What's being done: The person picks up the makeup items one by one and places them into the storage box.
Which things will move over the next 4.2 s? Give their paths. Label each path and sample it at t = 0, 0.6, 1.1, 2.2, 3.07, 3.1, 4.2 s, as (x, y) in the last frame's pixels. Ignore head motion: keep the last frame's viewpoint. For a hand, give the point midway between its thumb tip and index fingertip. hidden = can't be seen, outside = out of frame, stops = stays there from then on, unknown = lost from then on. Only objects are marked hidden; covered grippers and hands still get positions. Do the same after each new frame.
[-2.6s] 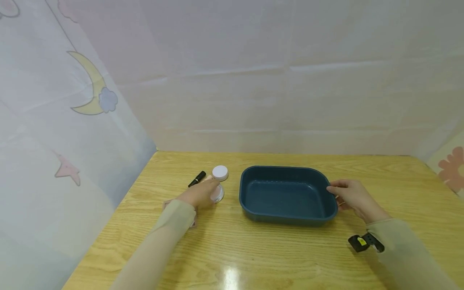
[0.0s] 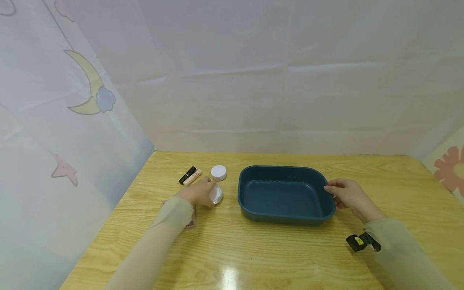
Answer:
black lipstick: (188, 175) (181, 172) (176, 170) (169, 168) stops
left hand: (221, 194) (220, 192) (215, 192) (215, 194) stops

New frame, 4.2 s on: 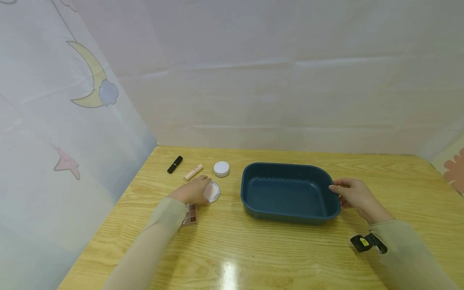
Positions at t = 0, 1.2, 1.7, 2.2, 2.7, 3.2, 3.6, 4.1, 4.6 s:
round powder compact: hidden (211, 192) (211, 192) (211, 193) (213, 192) (213, 191) (216, 191) (219, 191) (223, 191)

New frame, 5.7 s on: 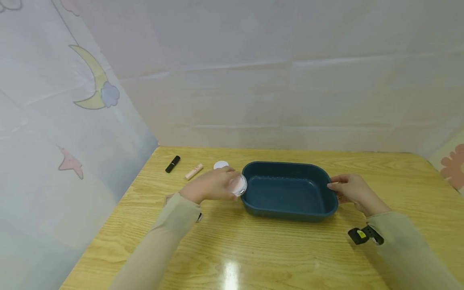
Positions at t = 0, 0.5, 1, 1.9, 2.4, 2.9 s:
round powder compact: (237, 185) (243, 184) (250, 182) (268, 184) (274, 186) (279, 188)
left hand: (244, 188) (251, 187) (258, 183) (276, 185) (281, 188) (287, 191)

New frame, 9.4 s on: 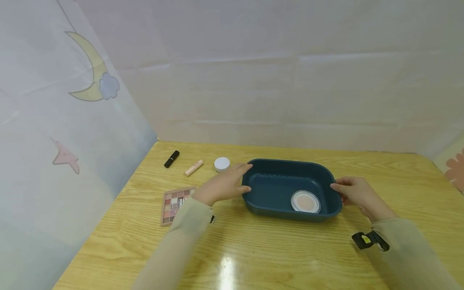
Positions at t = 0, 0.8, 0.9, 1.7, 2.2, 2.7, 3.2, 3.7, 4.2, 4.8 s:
left hand: (256, 177) (242, 177) (240, 176) (226, 177) (218, 177) (218, 173) (220, 169) (224, 168) (229, 164) (230, 165)

